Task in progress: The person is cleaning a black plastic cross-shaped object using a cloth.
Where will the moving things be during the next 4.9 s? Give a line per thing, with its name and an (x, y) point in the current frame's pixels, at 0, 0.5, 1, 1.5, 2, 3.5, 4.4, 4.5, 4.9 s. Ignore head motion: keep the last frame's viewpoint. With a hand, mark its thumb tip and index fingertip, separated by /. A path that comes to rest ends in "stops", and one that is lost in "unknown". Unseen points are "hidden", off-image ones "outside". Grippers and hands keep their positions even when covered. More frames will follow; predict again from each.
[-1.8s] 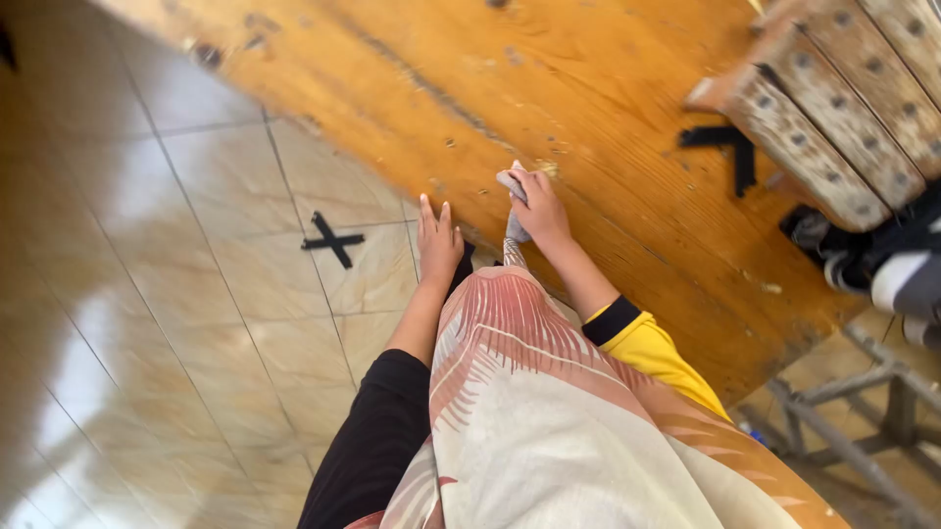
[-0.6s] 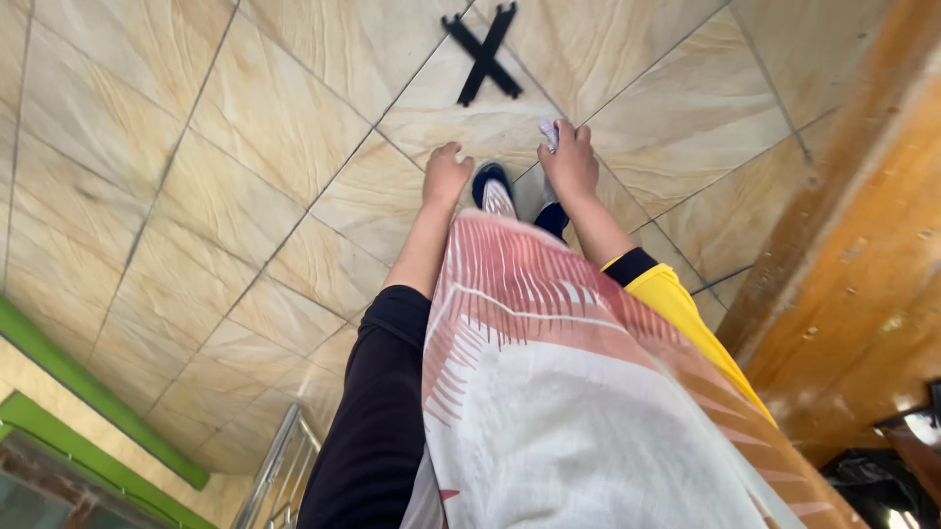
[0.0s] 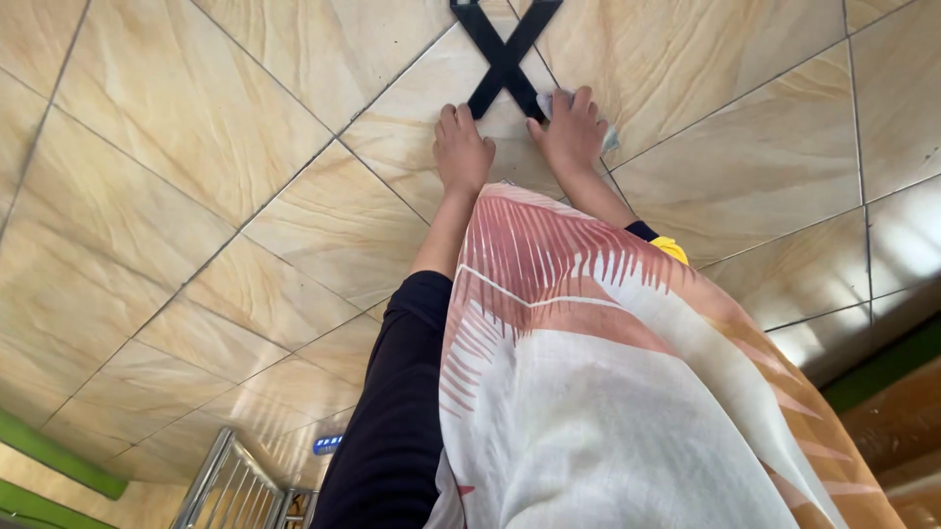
black plastic cross-shaped piece: (504, 63) (508, 120) hidden hidden hidden hidden hidden hidden hidden
small grey cloth: (585, 125) (545, 132) outside hidden hidden hidden hidden hidden hidden
left hand: (486, 138)/(466, 109) (511, 149)/(491, 143) unknown
right hand: (530, 125)/(557, 97) (533, 154)/(554, 126) outside unknown

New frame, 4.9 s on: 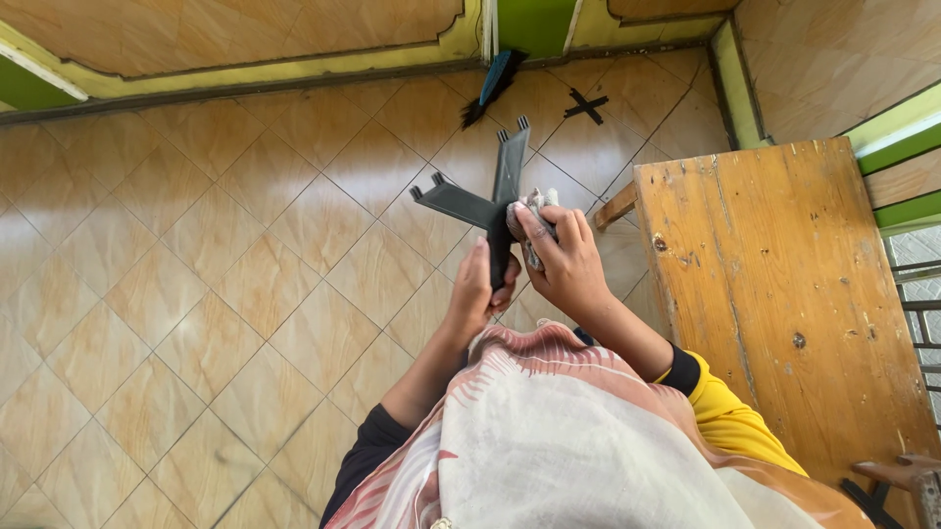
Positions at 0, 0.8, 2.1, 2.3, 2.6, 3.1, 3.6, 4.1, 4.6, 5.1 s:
black plastic cross-shaped piece: (500, 217) (531, 193) (522, 165) (523, 171) (497, 203) (496, 345) (545, 390) (595, 400) outside outside
small grey cloth: (532, 217) (583, 199) (564, 105) (562, 117) (514, 178) (505, 317) (571, 397) (653, 451) outside outside
left hand: (482, 238)/(507, 265) (507, 206)/(531, 228) (495, 178)/(519, 201) (498, 185)/(521, 209) (477, 212)/(499, 233) (478, 359)/(500, 379) (524, 396)/(541, 425) (568, 387)/(578, 422) outside outside
right hand: (529, 250)/(521, 208) (571, 239)/(565, 203) (551, 150)/(554, 101) (549, 160)/(552, 113) (509, 216)/(500, 180) (503, 351)/(492, 328) (560, 429)/(551, 408) (617, 472)/(632, 451) outside outside

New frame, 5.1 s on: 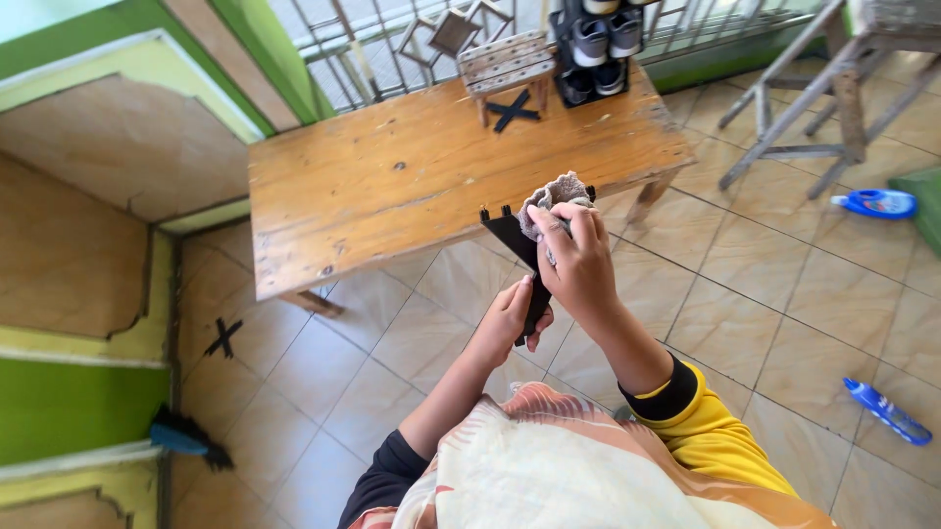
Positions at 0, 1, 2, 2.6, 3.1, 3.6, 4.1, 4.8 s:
black plastic cross-shaped piece: (541, 262) outside outside (399, 458) (309, 342) (326, 311) (336, 278) (314, 276)
small grey cloth: (554, 201) outside outside (387, 451) (272, 344) (231, 282) (284, 253) (325, 267)
left hand: (523, 275)/(542, 298) outside outside (383, 468)/(408, 491) (300, 353)/(320, 376) (316, 330)/(329, 343) (320, 298)/(340, 313) (294, 296)/(330, 303)
right hand: (541, 243)/(531, 214) outside outside (374, 491)/(360, 475) (278, 375)/(257, 358) (250, 336)/(220, 308) (297, 302)/(270, 273) (336, 306)/(313, 283)

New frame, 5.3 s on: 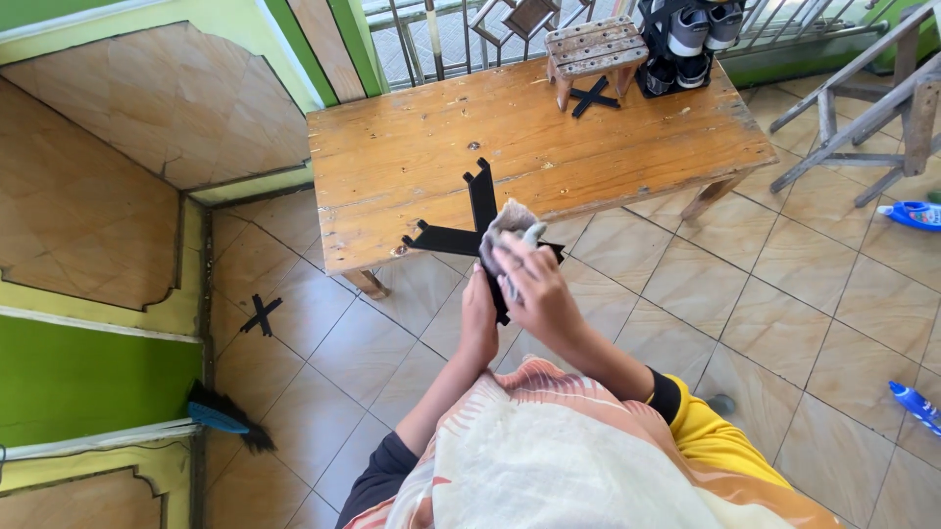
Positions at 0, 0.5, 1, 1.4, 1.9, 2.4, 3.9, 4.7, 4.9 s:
black plastic cross-shaped piece: (488, 245) (487, 242) (503, 255) (499, 251) (500, 245) (525, 253) (512, 213) (556, 116) (573, 116)
small grey cloth: (510, 235) (501, 229) (517, 222) (511, 244) (521, 229) (520, 212) (596, 215) (565, 99) (594, 62)
left hand: (476, 270)/(500, 272) (470, 268)/(496, 270) (487, 274)/(513, 296) (477, 268)/(504, 296) (486, 265)/(509, 297) (515, 276)/(525, 304) (496, 229)/(531, 240) (527, 134)/(549, 155) (557, 130)/(572, 153)
right hand: (505, 281)/(497, 248) (503, 277)/(489, 241) (518, 261)/(510, 227) (509, 297)/(498, 258) (516, 279)/(510, 240) (524, 264)/(510, 226) (601, 260)/(586, 228) (546, 145)/(545, 121) (584, 86)/(583, 64)

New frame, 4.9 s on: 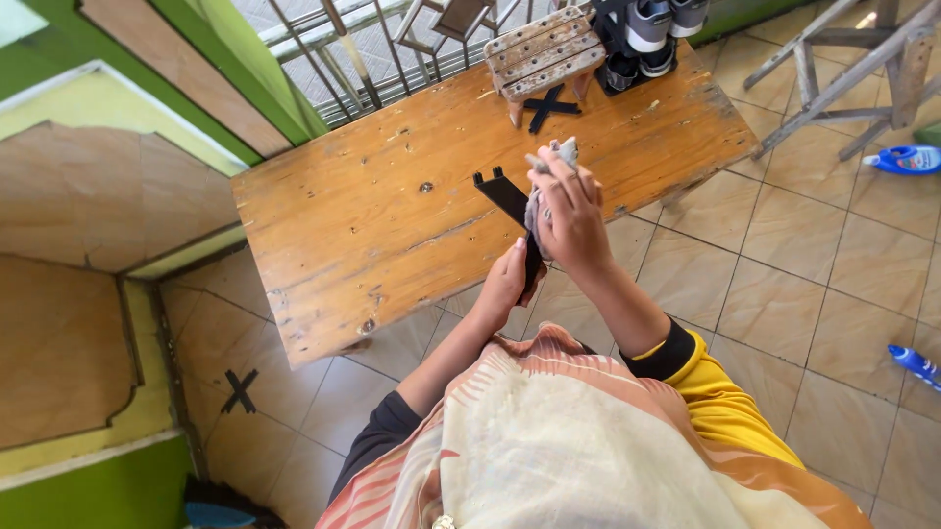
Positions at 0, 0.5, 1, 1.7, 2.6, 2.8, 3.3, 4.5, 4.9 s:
black plastic cross-shaped piece: (534, 217) (581, 188) (639, 155) (645, 149) (593, 64) (567, 47) (609, 50) (566, 51) (554, 63)
small grey cloth: (550, 169) (578, 136) (685, 112) (716, 136) (625, 29) (601, 25) outside (578, 17) (593, 71)
left hand: (518, 239)/(540, 262) (558, 211)/(575, 243) (629, 172)/(642, 194) (634, 167)/(658, 182) (583, 87)/(597, 109) (558, 67)/(577, 87) (605, 86)/(606, 98) (540, 73)/(572, 85) (530, 74)/(561, 91)
right hand: (542, 198)/(537, 173) (558, 173)/(553, 142) (662, 157)/(660, 135) (704, 169)/(713, 154) (605, 66)/(611, 47) (595, 63)/(599, 40) (602, 17)/outside (580, 55)/(579, 39) (598, 73)/(594, 50)

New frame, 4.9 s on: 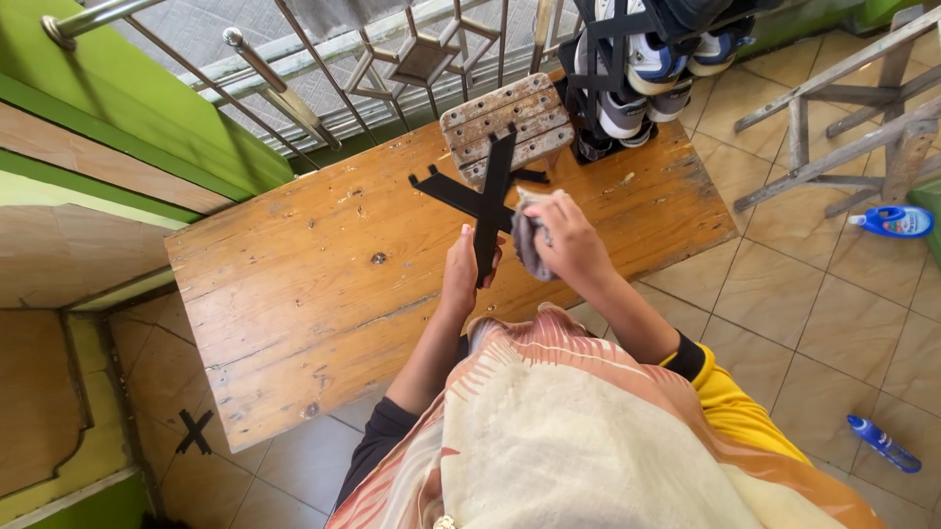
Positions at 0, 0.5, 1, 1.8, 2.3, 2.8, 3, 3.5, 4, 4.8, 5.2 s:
black plastic cross-shaped piece: (490, 210) (509, 225) (529, 206) (541, 212) (521, 184) stops
small grey cloth: (531, 232) (564, 285) (572, 284) (583, 246) (563, 212) (554, 208) (551, 209) (550, 211) (550, 211) (510, 304) (451, 396)
left hand: (461, 224)/(498, 240) (506, 240)/(510, 257) (534, 218)/(546, 213) (518, 251)/(518, 247) (501, 217)/(501, 212) (493, 207)/(491, 202) (493, 210)/(485, 202) (493, 207)/(482, 192) (495, 208)/(485, 192) (516, 317)/(496, 308) (474, 415)/(454, 412)
right hand: (537, 232)/(532, 211) (552, 267)/(561, 242) (556, 249)/(555, 252) (578, 227)/(571, 220) (555, 199)/(550, 178) (545, 186)/(542, 170) (541, 189)/(540, 170) (540, 191)/(541, 178) (540, 188)/(540, 175) (515, 305)/(507, 288) (464, 409)/(457, 410)

